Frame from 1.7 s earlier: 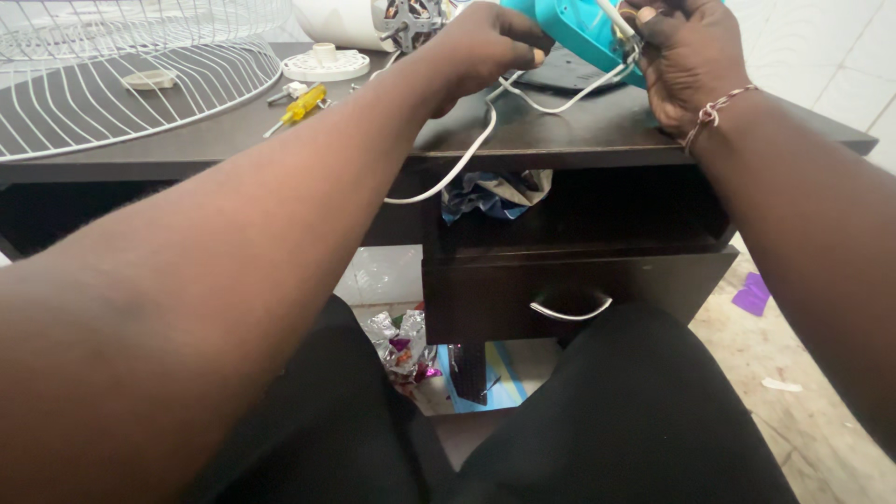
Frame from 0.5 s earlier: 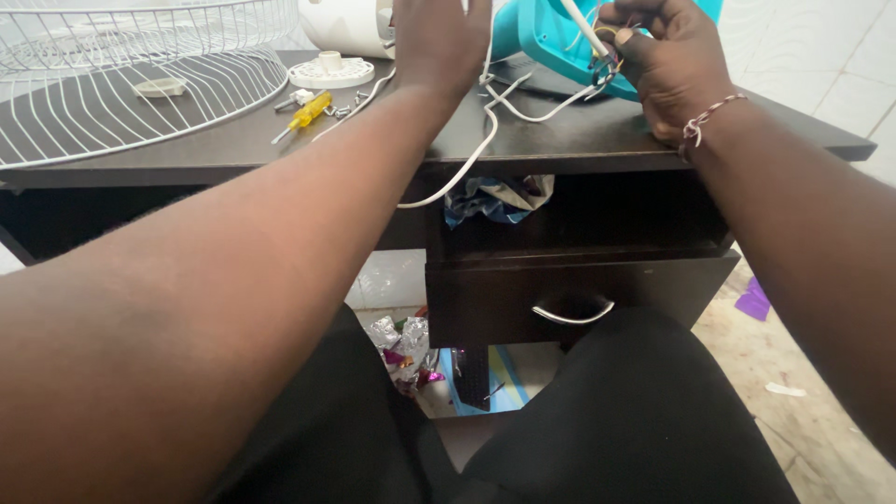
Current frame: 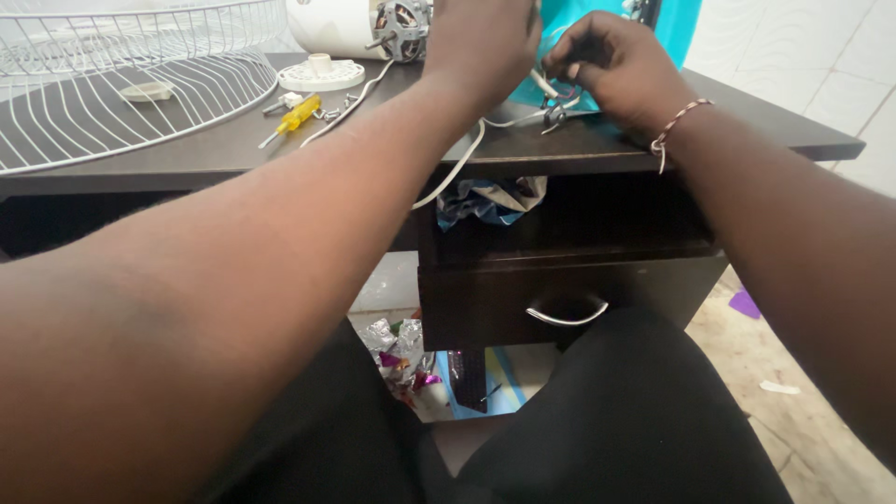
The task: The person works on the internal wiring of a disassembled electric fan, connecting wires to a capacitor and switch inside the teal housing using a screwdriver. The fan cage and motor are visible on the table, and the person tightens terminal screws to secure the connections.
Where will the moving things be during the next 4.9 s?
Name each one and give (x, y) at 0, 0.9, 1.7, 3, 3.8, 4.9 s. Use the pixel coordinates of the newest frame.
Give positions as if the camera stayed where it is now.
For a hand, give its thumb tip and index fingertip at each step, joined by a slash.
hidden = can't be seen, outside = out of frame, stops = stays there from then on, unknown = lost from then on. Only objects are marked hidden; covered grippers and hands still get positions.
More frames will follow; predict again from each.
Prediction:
teal fan base housing: (605, 35) (593, 23) (580, 18) (575, 22) (538, 8) (554, 21)
white cylindrical capacitor: hidden (599, 11) (599, 12) (570, 8) outside outside
white power cord: (466, 157) (310, 146) (308, 143) (463, 165) stops
left hand: (531, 21)/(521, 21) (541, 32)/(518, 45) (553, 60)/outside (555, 37)/(535, 16) outside (542, 20)/outside
right hand: (569, 70)/(562, 54) (583, 73)/(565, 69) (575, 74)/(560, 67) (716, 15)/(717, 1) (605, 86)/(608, 91) (600, 104)/(594, 95)

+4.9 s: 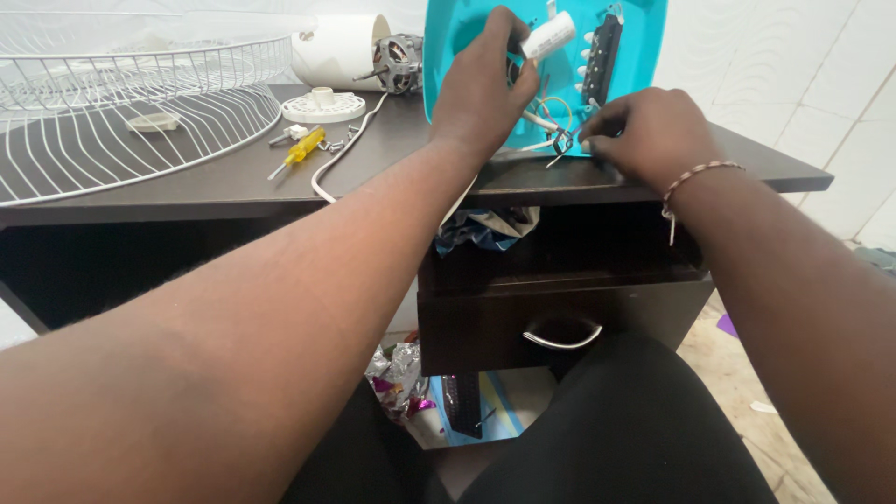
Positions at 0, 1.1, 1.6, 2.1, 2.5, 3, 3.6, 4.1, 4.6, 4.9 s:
right hand: (589, 142)/(583, 134) (561, 28)/(573, 43) (561, 27)/(578, 51) (566, 20)/(576, 44) (562, 18)/(567, 16) (559, 20)/(563, 17) (567, 12)/(575, 20) (562, 8)/(572, 21) (574, 21)/(577, 21) (580, 29)/(579, 27)

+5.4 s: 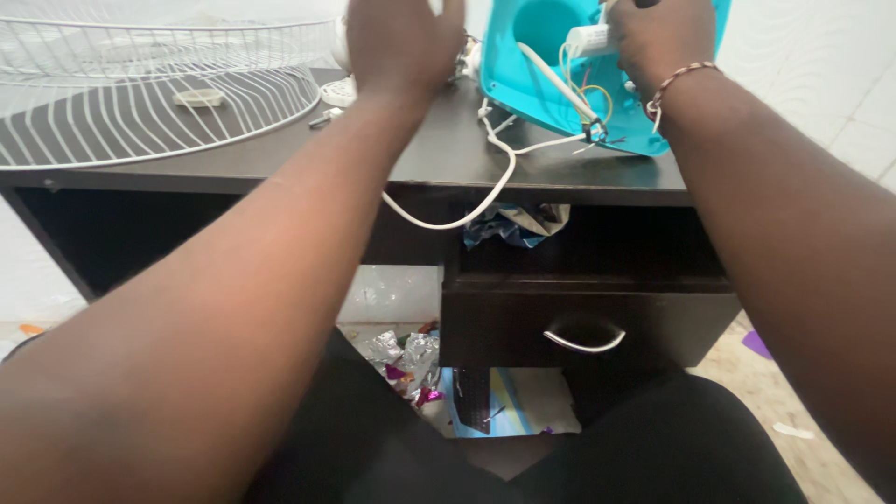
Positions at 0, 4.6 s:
right hand: (616, 3)/(620, 17) (675, 30)/(693, 27)

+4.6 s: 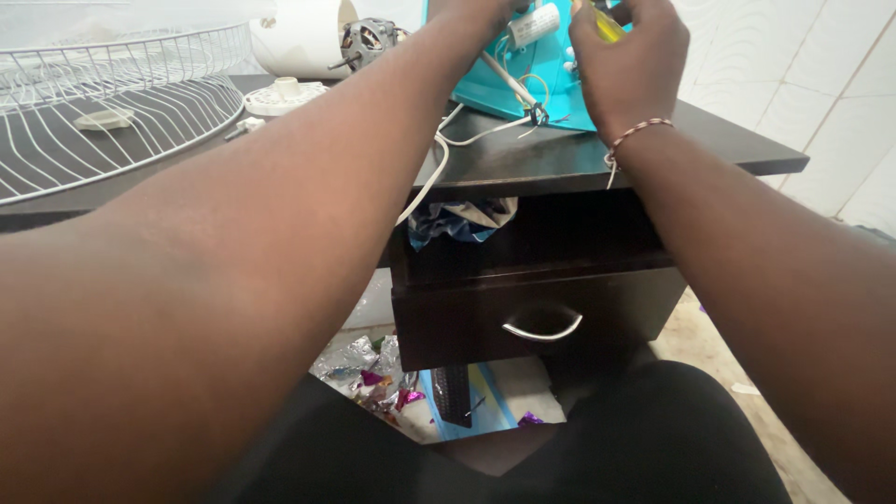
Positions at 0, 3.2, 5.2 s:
yellow screwdriver: (603, 25) (542, 4) (527, 8)
right hand: (582, 14)/(599, 11) (561, 11)/(586, 16) (541, 35)/(557, 38)

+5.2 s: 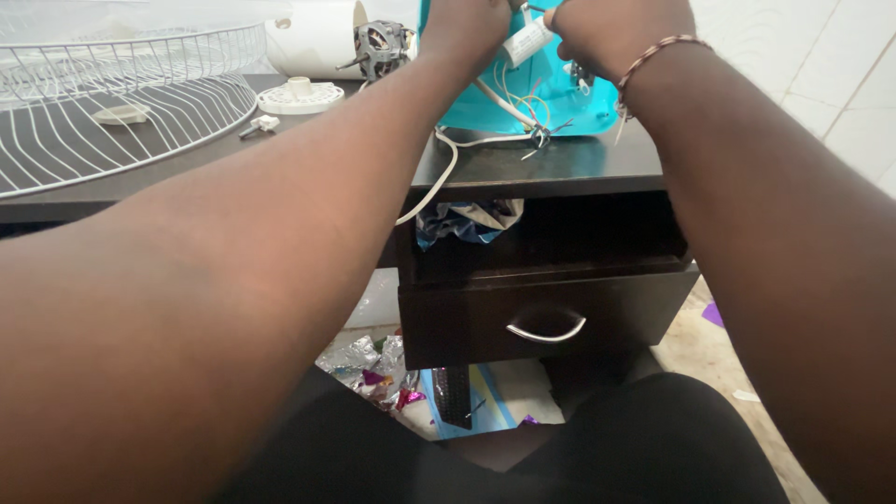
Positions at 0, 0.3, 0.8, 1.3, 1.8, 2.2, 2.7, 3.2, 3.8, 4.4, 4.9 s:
yellow screwdriver: (545, 11) (550, 10) (547, 7) (546, 20) (553, 13) (546, 18) (548, 11) (563, 32) (542, 9) stops
left hand: (503, 4)/(509, 5) (500, 7)/(515, 4) (504, 6)/(514, 3) (500, 12)/(509, 5) (503, 12)/(510, 3) (502, 12)/(508, 5) (506, 11)/(510, 2) (509, 8)/(515, 2) (511, 7)/(513, 3) (503, 9)/(500, 11) (497, 26)/(495, 23)
right hand: (557, 38)/(573, 41) (559, 39)/(556, 33) (548, 13)/(568, 43) (544, 36)/(560, 46) (561, 5)/(566, 28) (542, 30)/(555, 39) (557, 14)/(566, 36) (558, 18)/(558, 36) (552, 9)/(573, 27) (549, 34)/(553, 49) (565, 22)/(575, 41)

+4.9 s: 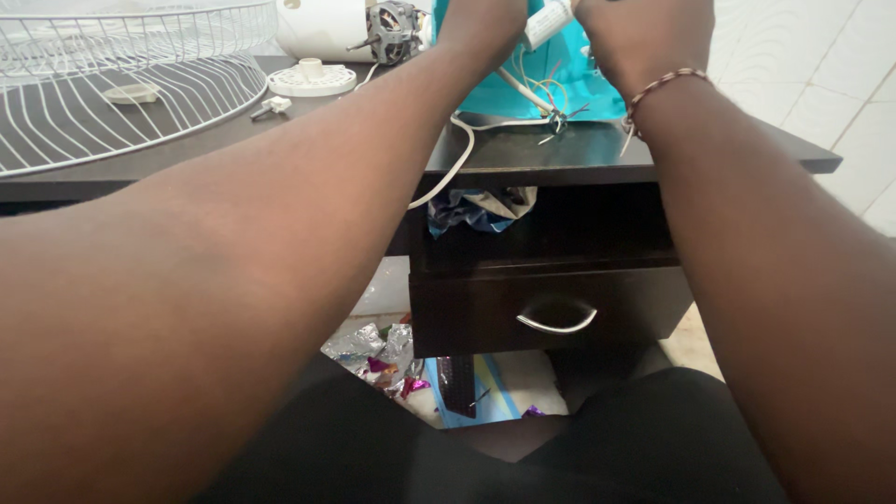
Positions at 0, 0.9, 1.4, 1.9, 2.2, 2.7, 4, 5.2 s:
teal fan base housing: (546, 53) (542, 51) (548, 52) (547, 52) (547, 54) (535, 51) (552, 19) (552, 19)
yellow screwdriver: outside outside outside outside (554, 2) (556, 5) (414, 90) (408, 138)
left hand: (510, 11)/(508, 8) (514, 4)/outside (518, 6)/outside (518, 8)/outside (518, 8)/outside (511, 14)/outside (333, 68)/(332, 61) (294, 127)/(304, 126)
right hand: (582, 7)/(592, 27) (573, 22)/(589, 29) (553, 14)/(576, 34) (573, 41)/(568, 7) (572, 4)/(563, 14) (551, 10)/(573, 7) (408, 104)/(420, 72) (417, 108)/(424, 109)

